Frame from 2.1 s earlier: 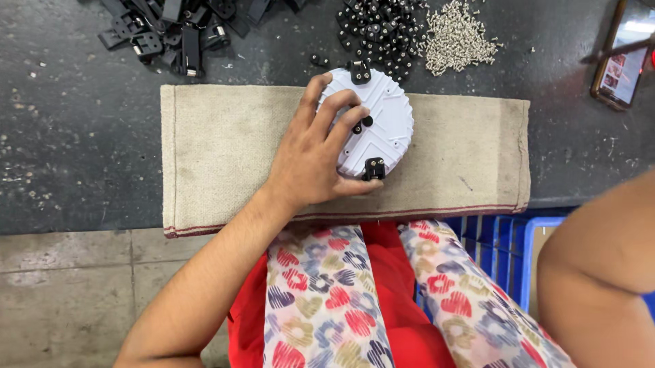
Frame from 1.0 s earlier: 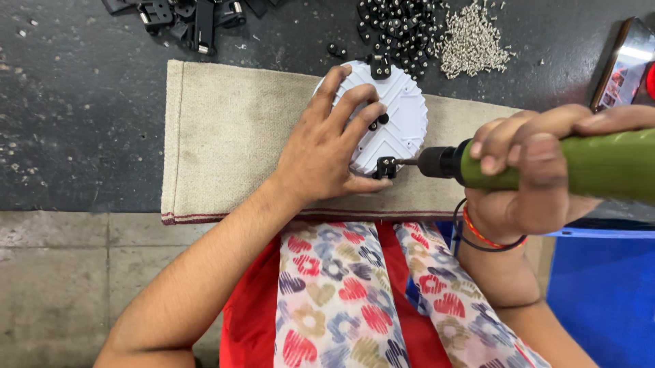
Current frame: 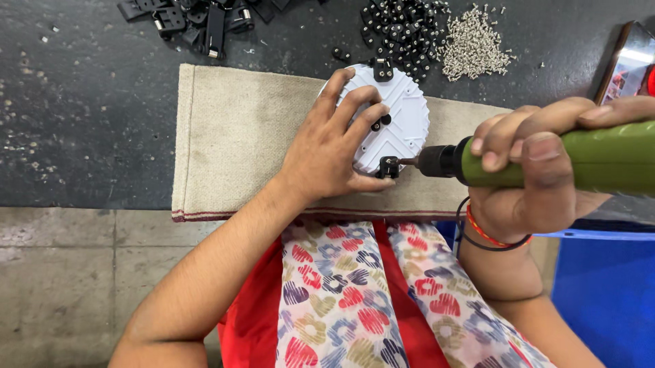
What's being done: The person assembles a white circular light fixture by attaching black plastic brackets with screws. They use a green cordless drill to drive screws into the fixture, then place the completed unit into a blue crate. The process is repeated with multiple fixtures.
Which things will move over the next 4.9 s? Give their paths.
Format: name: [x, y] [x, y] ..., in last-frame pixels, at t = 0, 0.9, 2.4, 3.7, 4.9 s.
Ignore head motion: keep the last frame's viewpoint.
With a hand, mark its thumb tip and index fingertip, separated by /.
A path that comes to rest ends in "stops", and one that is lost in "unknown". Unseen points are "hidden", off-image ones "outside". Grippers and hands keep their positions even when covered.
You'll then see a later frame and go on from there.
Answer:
white round light fixture with brackets: [375, 120] [380, 118] [367, 116] [379, 140] outside
green electric screwdriver: [558, 159] [556, 161] [580, 142] outside outside
left hand: [388, 177]/[385, 106] [391, 177]/[387, 106] [385, 179]/[377, 106] [365, 172]/[347, 115] [359, 221]/[373, 214]
right hand: [546, 137]/[588, 123] [561, 139]/[595, 121] [537, 119]/[579, 107] [496, 212]/[513, 147] [512, 124]/[521, 119]

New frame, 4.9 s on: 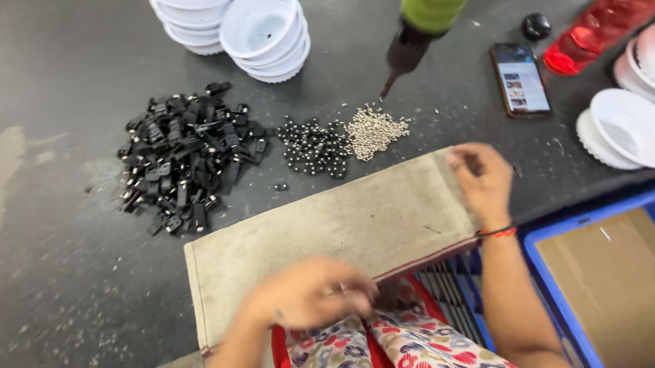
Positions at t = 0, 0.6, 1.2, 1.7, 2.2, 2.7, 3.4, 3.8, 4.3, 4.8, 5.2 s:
green electric screwdriver: [425, 20] [425, 20] [425, 20] [425, 20] [425, 20] [425, 20] [431, 168] [416, 165] [412, 168] [408, 163] [402, 150]
white round light fixture: [260, 26] [265, 20] [267, 162] [317, 223] [312, 240] [333, 236] stops
small black cable clamp: [280, 186] [280, 186] [280, 186] [280, 186] [280, 186] [280, 186] [284, 185] [289, 187] [283, 177] [290, 185] [297, 189]
left hand: [349, 298]/[364, 286] [280, 16]/[272, 12] [205, 153]/[219, 154] [361, 195]/[366, 193] [355, 220]/[342, 199] [358, 260]/[326, 202] [294, 184]/[288, 177] [298, 189]/[290, 185] [292, 178]/[289, 173] [303, 187]/[298, 182] [305, 190]/[302, 184]
right hand: [453, 157]/[458, 150] [429, 167]/[435, 161] [441, 162]/[444, 157] [457, 150]/[455, 148] [457, 155]/[457, 153] [470, 88]/[478, 73] [407, 168]/[432, 143] [386, 167]/[408, 149] [382, 161]/[405, 142] [362, 170]/[383, 150] [337, 180]/[357, 155]

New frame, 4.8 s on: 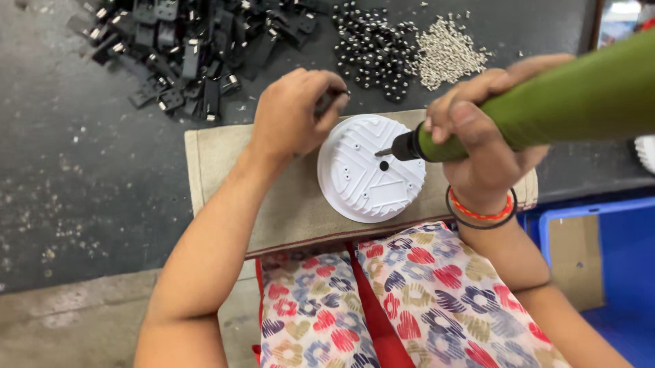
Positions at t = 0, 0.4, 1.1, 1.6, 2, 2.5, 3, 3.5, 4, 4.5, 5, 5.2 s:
green electric screwdriver: [537, 110] [510, 84] [533, 104] [520, 90] [519, 101] [525, 89] [521, 93] [522, 100] [520, 87] [555, 76] [538, 107] [534, 132]
white round light fixture: [372, 168] [372, 168] [376, 170] [376, 170] [377, 169] [377, 170] [376, 169] [377, 168] [377, 168] [368, 158] [371, 151] [369, 152]
small black cable clamp: [338, 93] [348, 101] [383, 153] [385, 152] [385, 152] [389, 148] stops
black plastic spring bracket: [212, 99] [212, 99] [212, 99] [212, 99] [212, 99] [212, 99] [212, 99] [212, 99] [212, 99] [212, 99] [212, 99] [234, 90]
left hand: [343, 99]/[340, 91] [347, 104]/[346, 95] [362, 168]/[376, 151] [368, 165]/[373, 155] [369, 166]/[375, 154] [358, 156]/[361, 132] [352, 151]/[351, 122] [354, 151]/[353, 122] [365, 159]/[350, 120] [367, 201]/[380, 121] [347, 188]/[359, 114] [263, 103]/[242, 71]
right hand: [461, 101]/[503, 82] [430, 105]/[478, 79] [510, 101]/[542, 90] [472, 92]/[509, 75] [452, 104]/[496, 87] [474, 93]/[516, 61] [474, 91]/[513, 67] [468, 96]/[514, 61] [447, 99]/[493, 69] [567, 81]/[589, 61] [541, 117]/[559, 98] [536, 136]/[552, 116]

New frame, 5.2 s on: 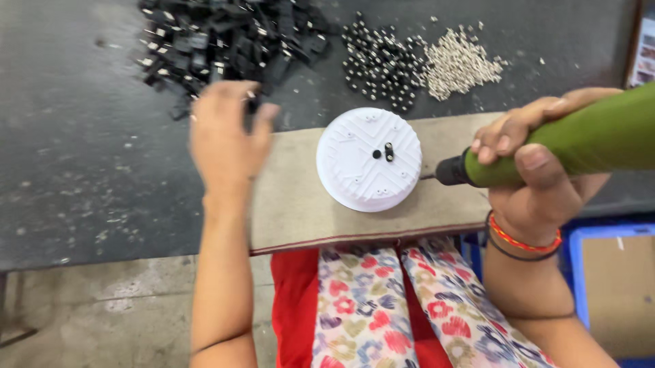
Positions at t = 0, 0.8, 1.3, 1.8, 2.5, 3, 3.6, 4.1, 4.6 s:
green electric screwdriver: [568, 143] [567, 158] [575, 161] [552, 150] [534, 155] [525, 159] [534, 135] [525, 123] [600, 136]
black plastic spring bracket: [251, 104] [271, 100] [359, 171] [369, 179] stops
left hand: [280, 116]/[261, 88] [281, 116]/[263, 82] [370, 181]/[365, 162] [380, 192]/[373, 171] [381, 190]/[375, 170] [384, 192]/[378, 172] [382, 188]/[372, 159] [383, 188]/[373, 161] [385, 185]/[378, 159]
right hand: [532, 143]/[553, 124] [524, 163]/[546, 138] [537, 161]/[557, 131] [512, 156]/[533, 120] [463, 149]/[498, 127] [441, 154]/[488, 126] [469, 127]/[514, 105] [445, 123]/[484, 99] [616, 141]/[613, 103]

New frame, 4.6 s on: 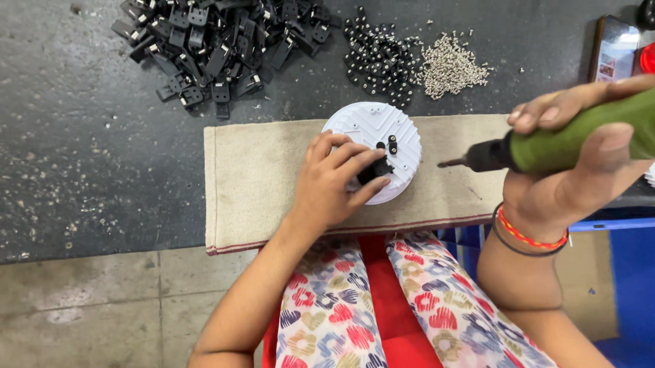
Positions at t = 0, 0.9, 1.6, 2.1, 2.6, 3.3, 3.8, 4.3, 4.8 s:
green electric screwdriver: [583, 135] hidden hidden [592, 89] stops
black plastic spring bracket: [375, 169] [382, 250] [378, 184] [373, 191] [387, 216] [397, 222] [392, 242] [378, 188] [379, 191]
left hand: [384, 179]/[379, 153] [374, 261]/[379, 240] [387, 195]/[383, 175] [373, 201]/[367, 187] [389, 202]/[372, 156] [387, 217]/[392, 203] [390, 257]/[388, 246] [392, 197]/[380, 164] [390, 198]/[377, 164]
right hand: [608, 136]/[602, 104] [381, 272]/[387, 256] [375, 215]/[379, 212] [386, 226]/[392, 219] [397, 226]/[394, 218] [401, 237]/[400, 229] [403, 250]/[403, 241] [378, 212]/[388, 208] [379, 223]/[394, 221]

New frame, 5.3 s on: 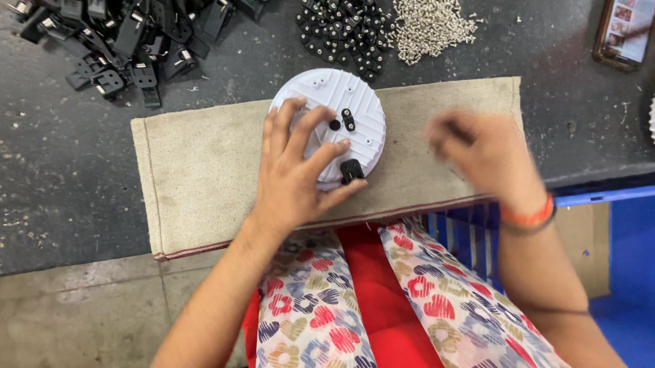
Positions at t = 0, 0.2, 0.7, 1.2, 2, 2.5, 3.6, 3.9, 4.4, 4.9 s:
black plastic spring bracket: [351, 171] [350, 171] [354, 171] [357, 170] [356, 170] [357, 169] [358, 168] [358, 170] [360, 168] [363, 164]
left hand: [358, 181]/[343, 145] [357, 183]/[343, 146] [361, 183]/[346, 147] [365, 183]/[349, 144] [364, 183]/[349, 146] [365, 182]/[348, 146] [366, 181]/[350, 146] [365, 179]/[348, 143] [366, 177]/[347, 141] [371, 176]/[350, 142]
right hand: [427, 134]/[422, 132] [444, 66]/[442, 60] [424, 58]/[428, 55] [374, 166]/[374, 155] [374, 168]/[362, 160] [439, 88]/[429, 75] [407, 84]/[405, 73] [377, 165]/[369, 160] [374, 161]/[381, 147] [549, 122]/[601, 67]

